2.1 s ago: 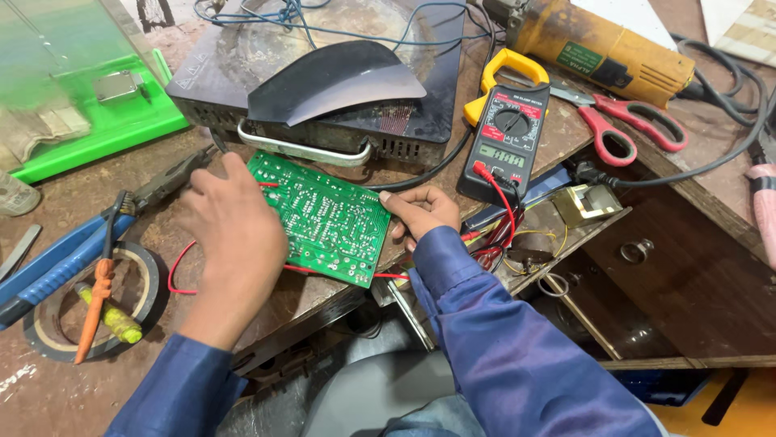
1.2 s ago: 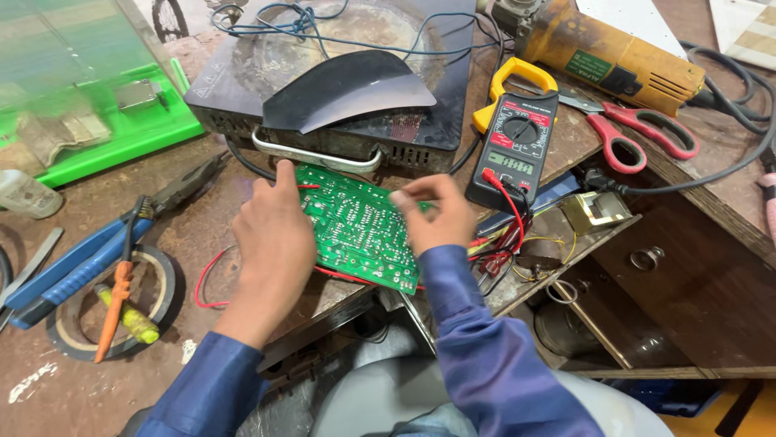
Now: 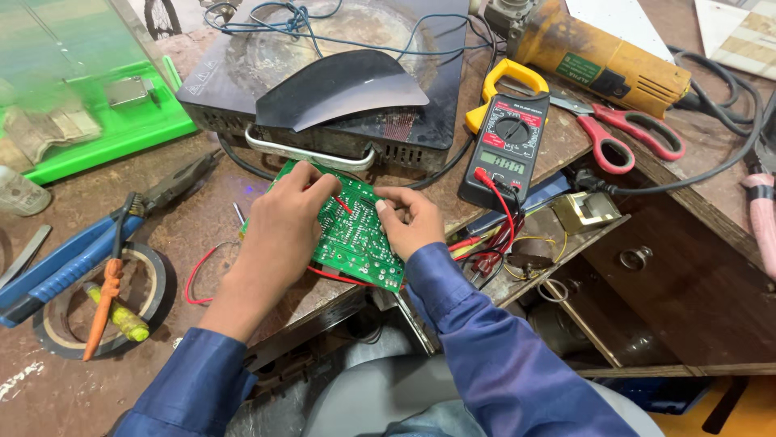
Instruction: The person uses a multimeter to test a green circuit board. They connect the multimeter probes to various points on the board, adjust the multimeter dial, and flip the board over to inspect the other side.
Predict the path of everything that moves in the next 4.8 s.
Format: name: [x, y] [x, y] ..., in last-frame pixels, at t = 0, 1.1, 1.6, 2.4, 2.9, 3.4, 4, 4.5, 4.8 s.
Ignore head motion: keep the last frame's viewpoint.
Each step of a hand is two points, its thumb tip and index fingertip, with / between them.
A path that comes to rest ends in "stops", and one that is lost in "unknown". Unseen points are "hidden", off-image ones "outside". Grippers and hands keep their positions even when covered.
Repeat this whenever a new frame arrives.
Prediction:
left hand: [314, 212]/[332, 187] [319, 214]/[338, 187] [322, 212]/[338, 191] [319, 212]/[336, 191] [324, 215]/[334, 199] stops

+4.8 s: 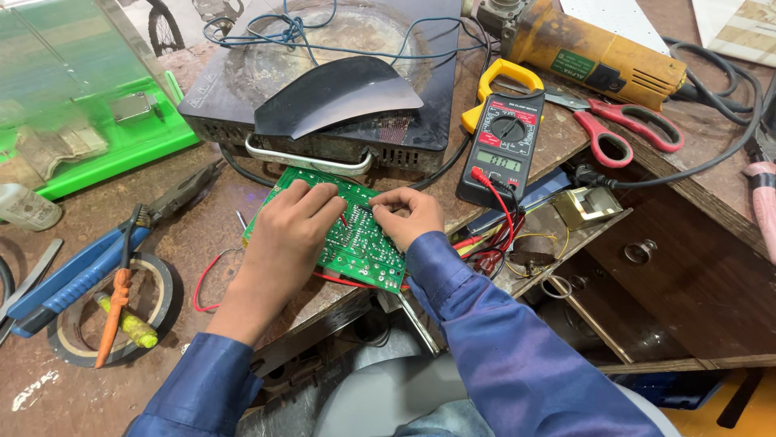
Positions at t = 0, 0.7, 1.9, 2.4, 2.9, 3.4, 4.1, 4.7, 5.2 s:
red multimeter probe lead: [343, 220] [344, 223] [345, 230] [344, 228] [342, 231] [343, 230] [344, 235] [343, 237] [346, 210]
left hand: [329, 223]/[338, 206] [329, 224]/[338, 209] [331, 229]/[342, 213] [329, 228]/[341, 211] [326, 230]/[339, 213] [327, 228]/[338, 213] [328, 231]/[339, 218] [332, 236]/[343, 220] [308, 214]/[331, 196]

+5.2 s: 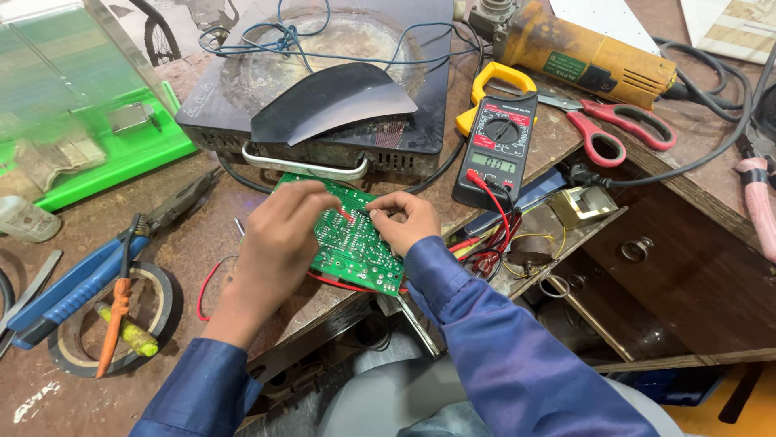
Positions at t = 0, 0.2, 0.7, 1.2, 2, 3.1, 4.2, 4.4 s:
red multimeter probe lead: [344, 215] [304, 165] [342, 168] [529, 151] [594, 153] [522, 224] stops
black multimeter probe lead: [375, 211] [378, 212] [370, 217] [403, 239] [466, 288] [473, 286] stops
left hand: [306, 220]/[329, 201] [280, 184]/[287, 169] [335, 191]/[328, 166] [464, 180]/[429, 134] [495, 139]/[484, 127] [498, 137]/[485, 144] [506, 131]/[485, 129] [512, 117]/[492, 108]
right hand: [374, 213]/[372, 209] [374, 213]/[366, 205] [375, 218]/[368, 214] [403, 233]/[392, 226] [594, 215]/[567, 217] [465, 205]/[519, 166] [457, 199]/[514, 144] [455, 186]/[520, 132]

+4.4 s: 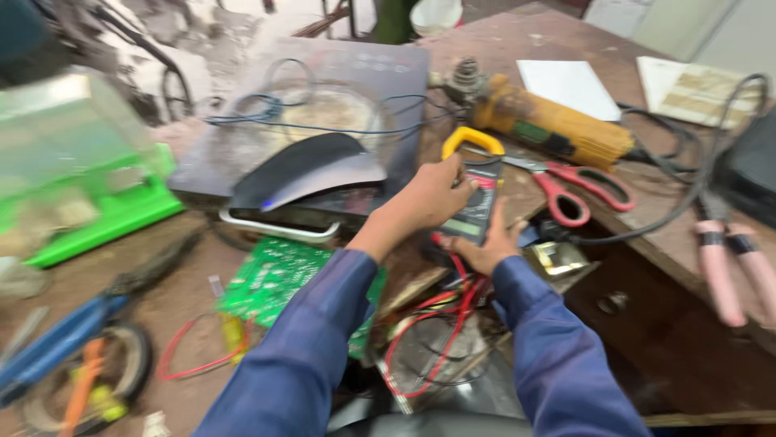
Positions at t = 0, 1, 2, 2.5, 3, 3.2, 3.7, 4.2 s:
green circuit board: [297, 291] [283, 299] [274, 297] stops
orange-handled brush: [92, 358] [94, 338] [237, 335] [258, 346] [281, 357] [285, 364] [294, 362] [296, 364]
left hand: [481, 178]/[464, 168] [96, 345]/[77, 339] [237, 390]/[259, 338] [255, 395]/[264, 334] [278, 379]/[283, 337] [282, 381]/[290, 340] [282, 393]/[295, 339] [287, 391]/[294, 339]
right hand: [436, 236]/[498, 185] [325, 358]/[353, 258] [319, 331]/[363, 246] [321, 332]/[355, 256] [314, 329]/[351, 257] [311, 327]/[353, 254] [313, 330]/[350, 256] [317, 332]/[349, 256]

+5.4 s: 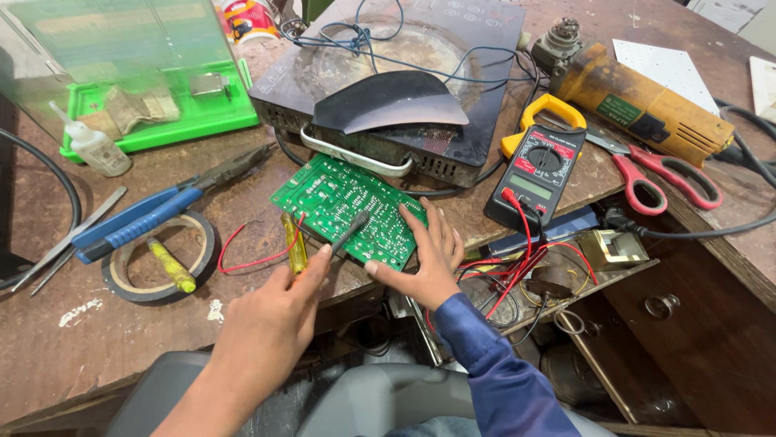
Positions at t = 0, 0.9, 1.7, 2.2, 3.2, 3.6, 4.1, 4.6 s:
green circuit board: [350, 211] [350, 212] [348, 212] [348, 213] [348, 203] [348, 215] [355, 190] [384, 201]
orange-handled brush: [321, 261] [305, 251] [330, 269] [266, 238] [246, 226] [247, 229] [275, 237] [328, 272]
left hand: [310, 297]/[328, 243] [302, 271]/[303, 235] [320, 284]/[326, 250] [267, 252]/[257, 221] [250, 237]/[240, 225] [257, 245]/[238, 233] [281, 260]/[264, 232] [318, 279]/[306, 280]
right hand: [369, 272]/[404, 208] [370, 281]/[411, 205] [369, 293]/[410, 206] [384, 278]/[411, 206] [376, 256]/[408, 206] [391, 246]/[402, 210] [400, 214]/[413, 204] [445, 212]/[435, 207]

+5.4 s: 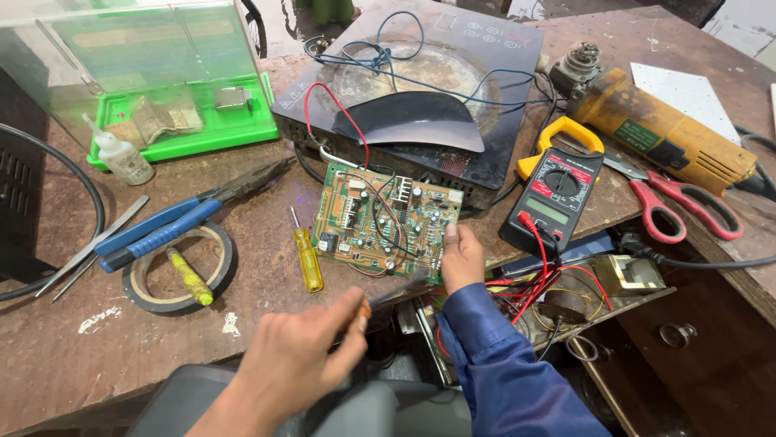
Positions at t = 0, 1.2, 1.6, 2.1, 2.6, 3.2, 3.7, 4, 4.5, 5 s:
green circuit board: [387, 223] [394, 225] [391, 222] [391, 223] [391, 224] [406, 206] [449, 185] stops
orange-handled brush: [363, 311] [379, 290] [392, 297] [397, 290] [386, 280] [361, 244] [380, 285] [379, 262] [370, 259] [365, 254]
left hand: [361, 329]/[361, 296] [378, 304]/[386, 277] [381, 306]/[393, 281] [387, 296]/[396, 273] [386, 295]/[392, 272] [347, 270]/[349, 236] [352, 321]/[374, 274] [353, 293]/[369, 257] [340, 298]/[359, 256] [339, 283]/[354, 249]
right hand: [449, 225]/[441, 236] [458, 224]/[442, 223] [457, 226]/[442, 226] [459, 224]/[438, 221] [461, 226]/[443, 219] [460, 244]/[455, 233] [461, 253]/[483, 227] [466, 249]/[485, 226] [469, 244]/[475, 228] [449, 256]/[499, 233]

